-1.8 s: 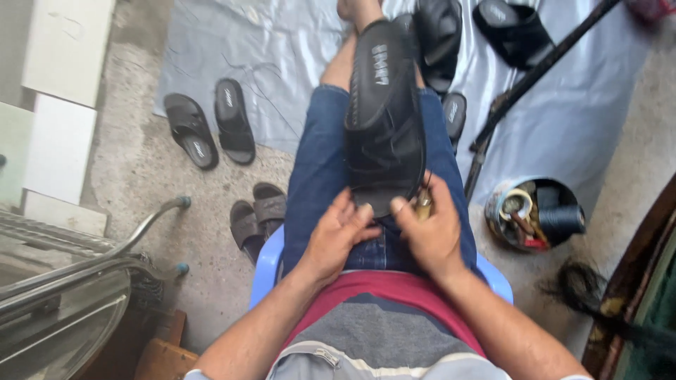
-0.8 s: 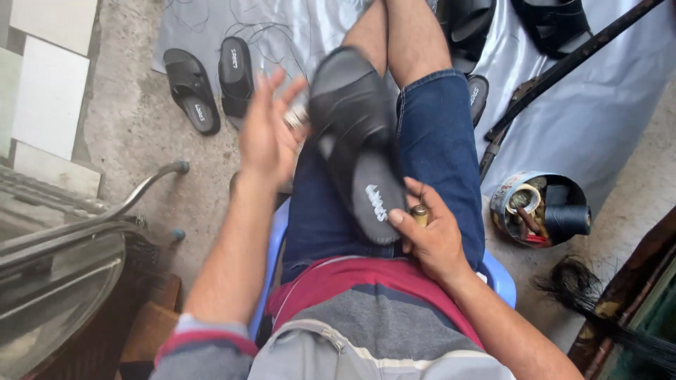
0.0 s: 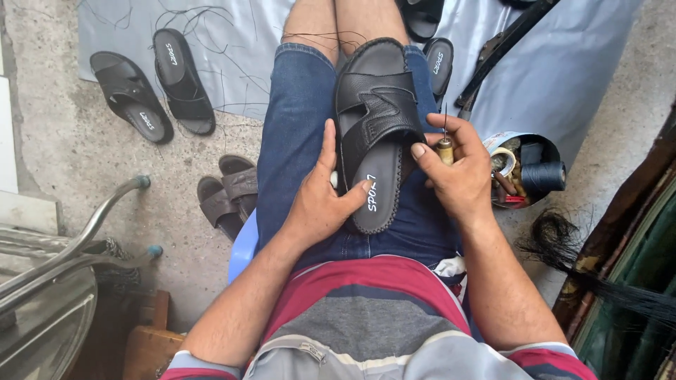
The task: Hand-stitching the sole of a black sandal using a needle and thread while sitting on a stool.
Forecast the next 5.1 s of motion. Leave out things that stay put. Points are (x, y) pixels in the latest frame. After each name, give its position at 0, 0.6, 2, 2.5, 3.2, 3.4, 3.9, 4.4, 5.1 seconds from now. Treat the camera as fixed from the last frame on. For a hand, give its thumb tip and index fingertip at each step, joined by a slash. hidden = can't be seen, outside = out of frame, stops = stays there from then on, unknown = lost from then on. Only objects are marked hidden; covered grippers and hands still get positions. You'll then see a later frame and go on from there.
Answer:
wooden-handled stitching awl: (446, 151) (453, 142) (428, 153) (433, 154) (449, 158) (449, 157) (452, 156) (452, 154) (441, 163)
right hand: (416, 148)/(433, 119) (424, 141)/(437, 122) (392, 151)/(413, 128) (402, 148)/(417, 128) (427, 149)/(437, 129) (429, 150)/(437, 131) (430, 146)/(439, 126) (434, 148)/(440, 129) (415, 158)/(429, 136)

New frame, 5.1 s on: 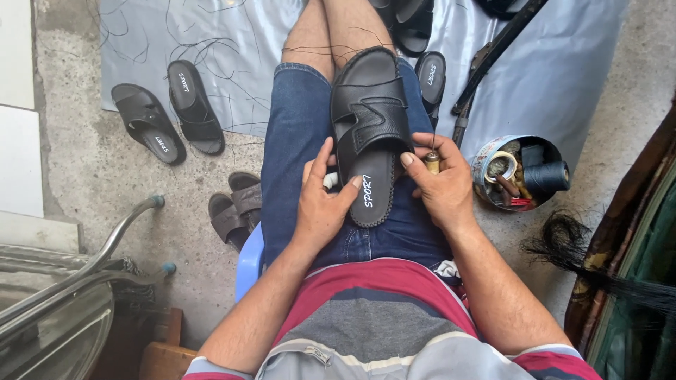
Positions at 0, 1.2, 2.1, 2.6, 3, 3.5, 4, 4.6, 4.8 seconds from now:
black SPORT sandal: (370, 135) (376, 134) (367, 137) (362, 139) (364, 146) (320, 186) (322, 221) (399, 21) (387, 30)
wooden-handled stitching awl: (432, 161) (437, 160) (425, 163) (423, 162) (427, 165) (452, 223) (401, 193) (440, 107) (432, 103)
black stitching thread: (319, 49) (319, 49) (319, 49) (319, 49) hidden hidden hidden hidden (344, 158)
left hand: (357, 183)/(326, 139) (356, 174)/(344, 151) (338, 175)/(328, 154) (334, 179)/(322, 155) (346, 181)/(325, 148) (265, 214)/(267, 183) (290, 186)/(320, 188) (356, 177)/(309, 130) (359, 190)/(359, 189)
right hand: (407, 158)/(420, 137) (415, 154)/(423, 137) (401, 157)/(413, 134) (400, 155)/(412, 133) (399, 159)/(415, 138) (423, 211)/(425, 193) (364, 212)/(356, 168) (406, 93)/(420, 68) (398, 94)/(413, 65)

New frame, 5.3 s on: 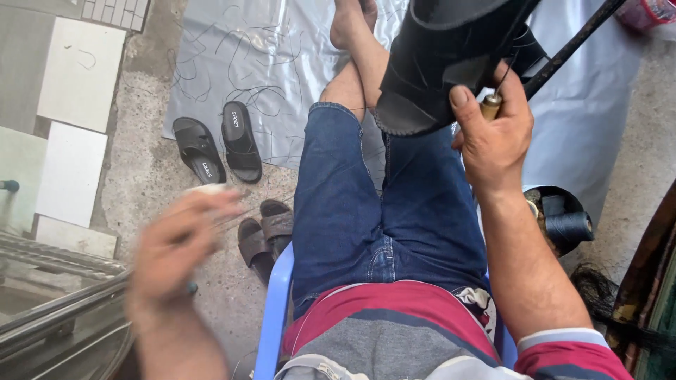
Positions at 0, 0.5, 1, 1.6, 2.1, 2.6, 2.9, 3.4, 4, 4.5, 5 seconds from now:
black SPORT sandal: (449, 53) (487, 63) (452, 74) (378, 164) (371, 126) (341, 195) (344, 193) (349, 194) (351, 194) (346, 192) (341, 201)
wooden-handled stitching awl: (490, 107) (475, 140) (455, 152) (426, 171) (404, 187) (445, 182) (411, 194) (412, 193) (413, 192) (417, 195) (412, 203)
left hand: (218, 226)/(222, 251) (193, 230)/(182, 223) (389, 193)/(384, 170) (379, 240)/(386, 247) (315, 175)/(322, 181) (286, 176)/(290, 154) (286, 174)/(287, 153) (277, 182)/(278, 162) (263, 185)/(267, 166) (274, 175)/(284, 148) (280, 180)/(289, 152)
right hand: (457, 88)/(481, 60) (451, 126)/(464, 108) (431, 146)/(441, 131) (404, 171)/(410, 152) (380, 182)/(398, 165) (416, 177)/(417, 167) (384, 204)/(384, 179) (386, 205)/(382, 190) (386, 207)/(385, 185) (395, 207)/(389, 186) (390, 221)/(380, 201)

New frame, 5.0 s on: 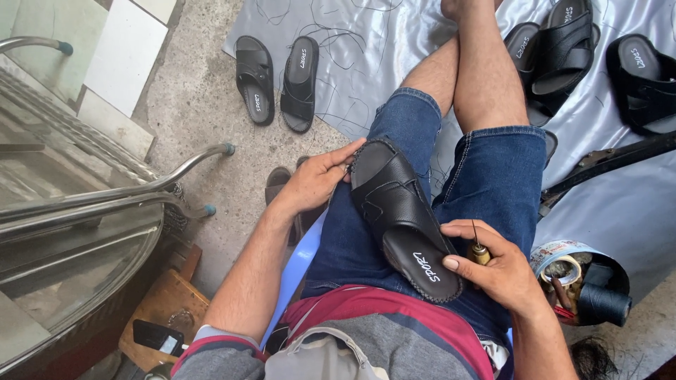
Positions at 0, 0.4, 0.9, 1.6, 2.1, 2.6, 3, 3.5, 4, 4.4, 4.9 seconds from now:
black SPORT sandal: (401, 217) (402, 225) (566, 298) (491, 227) (481, 200) (472, 203) (473, 209) (476, 209) (477, 207) (480, 204) (486, 198)
wooden-handled stitching awl: (480, 253) (483, 261) outside (559, 211) (532, 170) (516, 164) (533, 197) (509, 248) (485, 297) (490, 295) (495, 293)
black stitching thread: hidden hidden hidden (427, 323) (423, 306) (420, 289) (417, 276) (431, 281) (446, 287) (453, 287) (469, 291)
left hand: (345, 168)/(365, 140) (358, 173)/(362, 150) (397, 236)/(407, 241) (443, 307)/(452, 330) (401, 286)/(408, 248) (429, 305)/(440, 248) (393, 288)/(404, 277) (419, 302)/(431, 274) (455, 293)/(457, 284) (459, 289)/(460, 285) (472, 291)/(476, 287)
right hand: (447, 261)/(443, 233) (448, 266)/(448, 238) outside/(665, 337) (507, 201)/(580, 153) (486, 169)/(540, 128) (479, 170)/(522, 161) (492, 189)/(528, 146) (506, 313)/(499, 273) (492, 314)/(480, 292) (499, 314)/(481, 285) (504, 314)/(490, 288)

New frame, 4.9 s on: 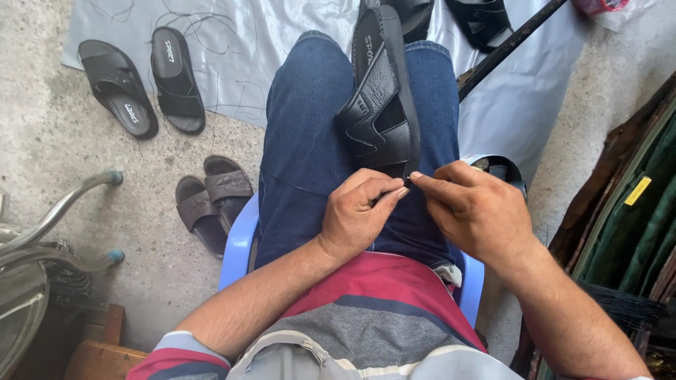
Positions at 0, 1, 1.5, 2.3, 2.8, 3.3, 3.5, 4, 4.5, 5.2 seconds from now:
wooden-handled stitching awl: (420, 183) (419, 183) (420, 183) (456, 186) (413, 191) (658, 183) (480, 187) (448, 186) (451, 189) (435, 178)
black stitching thread: (399, 190) (383, 198) (394, 182) (410, 182) (378, 179) (511, 164) (418, 180) (379, 182) (403, 179) (310, 167)
left hand: (401, 189)/(403, 182) (373, 211)/(377, 208) (389, 187)/(405, 171) (384, 192)/(393, 162) (378, 189)/(378, 147) (359, 187)/(367, 171) (361, 191)/(368, 182) (386, 215)/(390, 192) (385, 181)/(388, 168) (224, 152)/(219, 112)
right hand: (433, 198)/(415, 180) (429, 196)/(415, 182) (424, 191)/(413, 179) (422, 187)/(423, 181) (389, 189)/(387, 177) (585, 194)/(626, 136) (446, 176)/(452, 144) (418, 179)/(413, 173) (421, 185)/(417, 185) (448, 196)/(429, 171)

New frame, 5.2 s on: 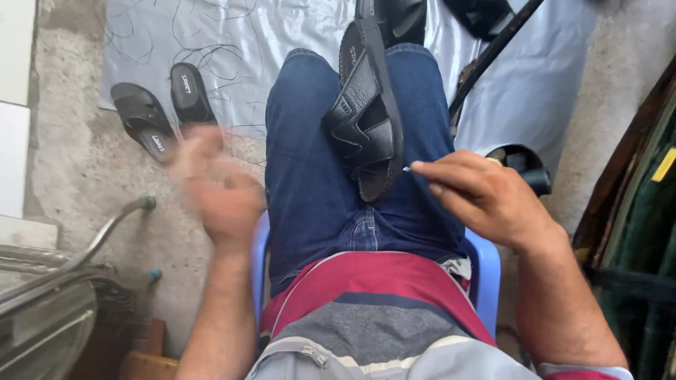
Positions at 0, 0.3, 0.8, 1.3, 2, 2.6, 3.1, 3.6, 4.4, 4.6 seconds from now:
black SPORT sandal: (365, 110) (364, 105) (363, 104) (363, 100) (366, 106) (368, 94) (367, 102) stops
wooden-handled stitching awl: (420, 172) (413, 175) (413, 173) (417, 173) (410, 173) (409, 176) (445, 180) (448, 185) (439, 179) (433, 180)
black stitching thread: (301, 174) (380, 180) (385, 181) (397, 181) (373, 185) (386, 176) (403, 176) (407, 181) (393, 185) (385, 183)
left hand: (221, 168)/(213, 134) (386, 188)/(380, 168) (387, 185)/(386, 175) (394, 183)/(397, 177) (360, 191)/(365, 183) (383, 188)/(402, 157) (378, 177)/(396, 155) (394, 178)/(399, 169) (375, 190)/(371, 172) (372, 198)/(372, 174)
right hand: (435, 189)/(413, 166) (428, 186)/(403, 170) (431, 182)/(402, 168) (431, 183)/(412, 171) (428, 185)/(410, 175) (422, 189)/(407, 176) (414, 186)/(409, 175) (422, 198)/(427, 194) (408, 179)/(414, 186) (402, 179)/(396, 182)

